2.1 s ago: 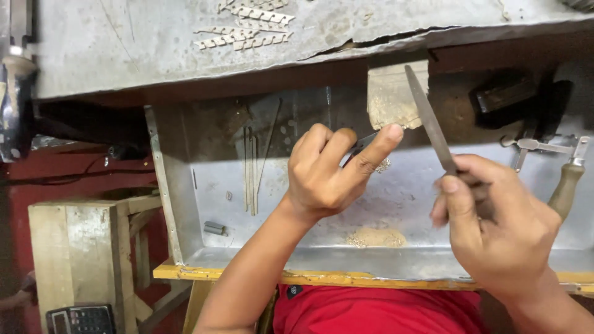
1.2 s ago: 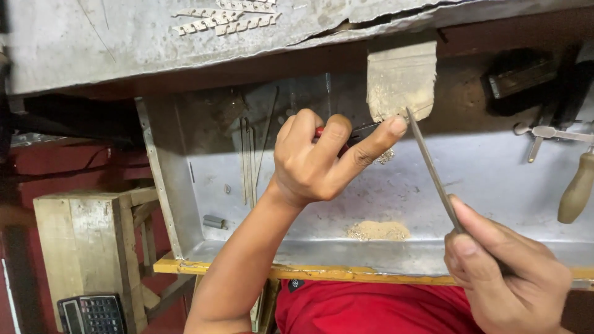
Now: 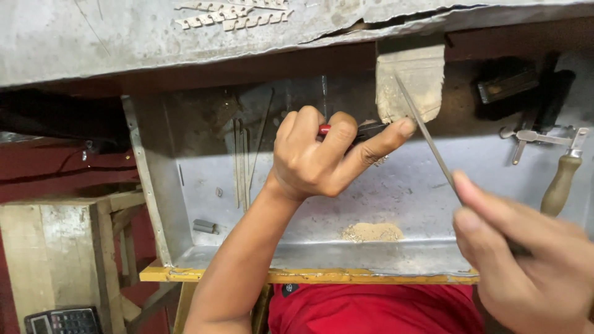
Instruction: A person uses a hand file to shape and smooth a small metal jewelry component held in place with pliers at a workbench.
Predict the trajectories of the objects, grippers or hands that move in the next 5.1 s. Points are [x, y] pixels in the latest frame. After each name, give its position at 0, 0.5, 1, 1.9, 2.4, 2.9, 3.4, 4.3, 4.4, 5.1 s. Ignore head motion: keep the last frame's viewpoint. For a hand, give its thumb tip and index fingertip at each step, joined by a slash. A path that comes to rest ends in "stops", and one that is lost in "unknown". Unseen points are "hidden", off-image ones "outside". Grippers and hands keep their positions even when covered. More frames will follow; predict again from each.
long steel hand file: [443, 164] [451, 162] [447, 156] [442, 165] [447, 185] [449, 182] [469, 130] [432, 138] [419, 122] [447, 109]
red-handled pliers: [343, 133] [345, 130] [345, 131] [355, 145] [352, 137] stops
left hand: [370, 124]/[409, 126] [366, 119]/[410, 127] [375, 121]/[410, 124] [374, 138]/[404, 122] [386, 127]/[405, 128] [388, 125]/[406, 128] [389, 126]/[407, 126] [385, 126]/[410, 127] stops
right hand: [469, 206]/[465, 176] [480, 212]/[470, 175] [475, 202]/[468, 166] [456, 208]/[464, 182] [467, 228]/[470, 204] [470, 220]/[474, 193] [484, 186]/[489, 158] [458, 173]/[465, 156] [444, 156]/[449, 136] [462, 162]/[467, 136]

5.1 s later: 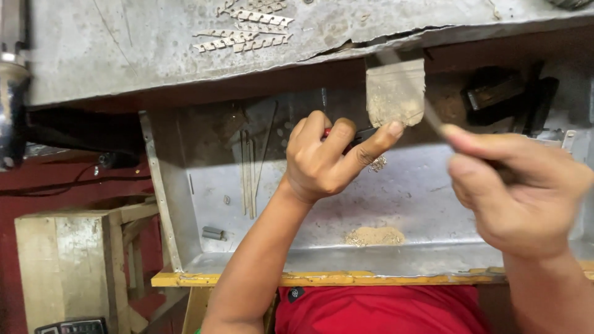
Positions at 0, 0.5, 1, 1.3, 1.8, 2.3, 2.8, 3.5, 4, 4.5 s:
long steel hand file: [432, 115] [409, 121] [428, 140] [500, 86] [526, 96] [517, 94] [522, 91] [524, 97] [432, 163] [410, 123]
red-handled pliers: [347, 139] [349, 140] [349, 142] [352, 161] [380, 195] [377, 176] [374, 195] [366, 200] [357, 150] [353, 148]
small metal jewelry piece: hidden hidden hidden [412, 137] [432, 172] [432, 160] [431, 158] [431, 164] [411, 126] hidden
left hand: [374, 129]/[398, 129] [375, 132]/[402, 130] [371, 125]/[401, 134] [387, 153]/[402, 138] [403, 205]/[423, 168] [379, 176]/[418, 160] [378, 192]/[414, 156] [380, 186]/[417, 162] [365, 148]/[401, 132] [380, 139]/[401, 133]
right hand: [448, 162]/[451, 138] [438, 152]/[442, 130] [449, 173]/[455, 156] [452, 156]/[449, 128] [442, 169]/[439, 163] [440, 162]/[442, 160] [435, 159]/[432, 150] [438, 163]/[439, 158] [456, 210]/[451, 183] [437, 170]/[441, 153]

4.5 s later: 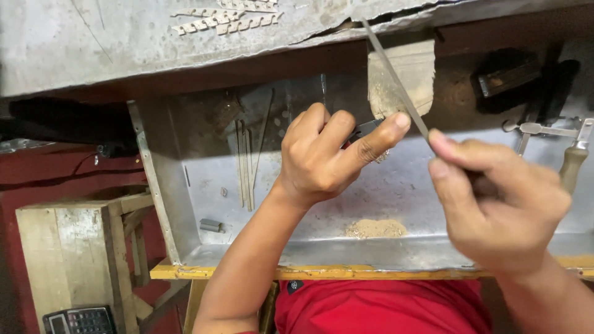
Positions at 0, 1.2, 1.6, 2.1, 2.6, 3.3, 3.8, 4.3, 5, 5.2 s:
long steel hand file: [412, 109] [411, 109] [446, 180] [449, 179] [453, 121] [452, 171] [454, 128] [420, 108] [559, 94] [559, 96]
red-handled pliers: [350, 137] [351, 137] [350, 136] [351, 138] [353, 134] [352, 134] [354, 138] [352, 137] [376, 185] [375, 185]
left hand: [379, 126]/[402, 120] [372, 124]/[402, 121] [382, 122]/[406, 119] [389, 120]/[404, 121] [386, 119]/[405, 117] [387, 120]/[409, 120] [387, 123]/[409, 119] [382, 124]/[409, 119] [402, 180]/[421, 153] [402, 177]/[422, 153]
right hand: [441, 161]/[446, 142] [437, 149]/[440, 135] [463, 222]/[463, 196] [469, 222]/[465, 192] [471, 183]/[476, 160] [477, 217]/[471, 186] [468, 191]/[475, 169] [446, 143]/[453, 120] [445, 158]/[453, 146] [442, 160]/[452, 147]

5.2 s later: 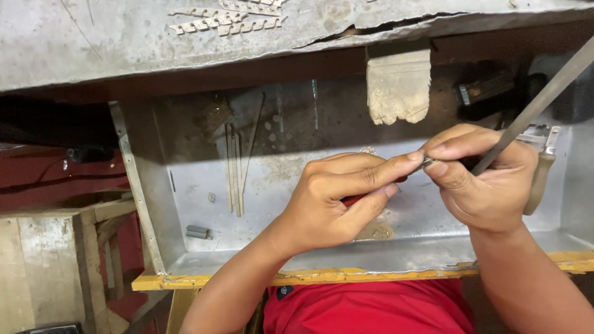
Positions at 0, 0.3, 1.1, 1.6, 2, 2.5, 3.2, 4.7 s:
long steel hand file: [535, 108] [493, 88] [417, 124] [429, 146] [455, 185] [459, 173] [454, 182] [524, 92]
red-handled pliers: [368, 191] [350, 169] [349, 145] [346, 147] [343, 145] [342, 146] [345, 150] [370, 192]
small metal jewelry piece: [428, 161] [418, 139] hidden hidden hidden [406, 125] hidden [434, 164]
left hand: [393, 183]/[414, 160] [378, 164]/[404, 145] [368, 135]/[402, 128] [364, 131]/[402, 130] [376, 131]/[402, 130] [375, 130]/[401, 129] [363, 130]/[402, 129] [395, 189]/[412, 165]
right hand: [429, 166]/[439, 154] [445, 167]/[462, 111] [436, 170]/[445, 152] [451, 177]/[453, 163] [474, 218]/[471, 195] [481, 200]/[477, 176] [471, 213]/[473, 194] [435, 166]/[427, 155]

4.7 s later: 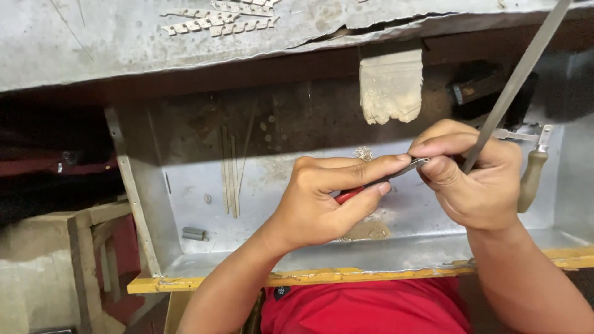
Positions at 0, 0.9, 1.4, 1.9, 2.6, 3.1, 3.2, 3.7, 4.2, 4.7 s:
long steel hand file: [511, 88] [511, 93] [438, 181] [475, 87] [500, 88] [518, 91] [535, 114] [519, 103] [523, 106] [525, 108]
red-handled pliers: [362, 188] [356, 191] [343, 148] [348, 147] [358, 187] [355, 186] [356, 187] [355, 191] [357, 189] [360, 192]
small metal jewelry piece: [424, 161] [420, 154] [413, 141] [406, 126] [421, 170] [418, 169] [418, 169] [418, 177] [424, 171] [422, 168]
left hand: [386, 185]/[402, 161] [383, 176]/[401, 154] [349, 129]/[397, 129] [369, 138]/[393, 131] [387, 191]/[398, 165] [383, 190]/[396, 164] [385, 190]/[396, 163] [382, 197]/[394, 171] [384, 192]/[400, 168] [386, 188]/[402, 165]
right hand: [426, 162]/[418, 152] [435, 161]/[441, 119] [459, 220]/[455, 199] [450, 149]/[452, 123] [422, 175]/[419, 164] [420, 179]/[425, 164] [416, 180]/[427, 165] [416, 186]/[417, 168] [422, 178]/[426, 165] [420, 175]/[425, 162]

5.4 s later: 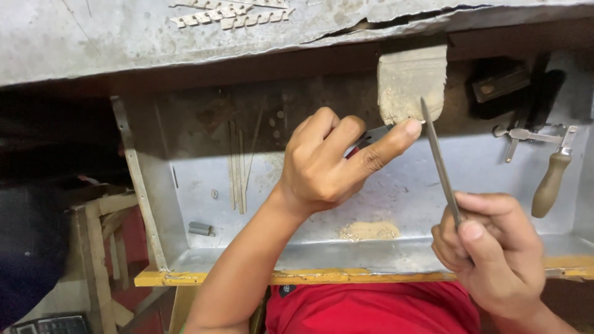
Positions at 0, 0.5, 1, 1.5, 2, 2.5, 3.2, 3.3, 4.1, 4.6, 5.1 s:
long steel hand file: [445, 180] [411, 116] [430, 142] [463, 187] [540, 88] [535, 80] [450, 184] [452, 183] [435, 151] [547, 89] [537, 85]
red-handled pliers: [358, 146] [358, 138] [356, 139] [353, 138] [360, 177] [371, 190] [357, 152] [356, 152] [356, 157] [384, 192] [375, 179]
small metal jewelry piece: [422, 122] [421, 122] [420, 123] [419, 124] [426, 138] [435, 161] hidden hidden hidden [444, 168] [439, 157]
left hand: [364, 136]/[413, 127] [380, 133]/[410, 129] [386, 130]/[409, 130] [388, 124]/[409, 130] [388, 159]/[407, 142] [403, 189]/[417, 162] [382, 137]/[417, 130] [385, 135]/[418, 129] [367, 140]/[412, 128] [409, 198]/[428, 165] [383, 175]/[421, 157]
right hand: [470, 231]/[459, 197] [449, 159]/[452, 136] [455, 178]/[458, 161] [481, 209]/[477, 191] [447, 151]/[441, 130] [444, 161]/[441, 154] [474, 227]/[465, 197] [473, 223]/[467, 196] [459, 187]/[476, 162] [453, 166]/[448, 160] [449, 158]/[441, 148]

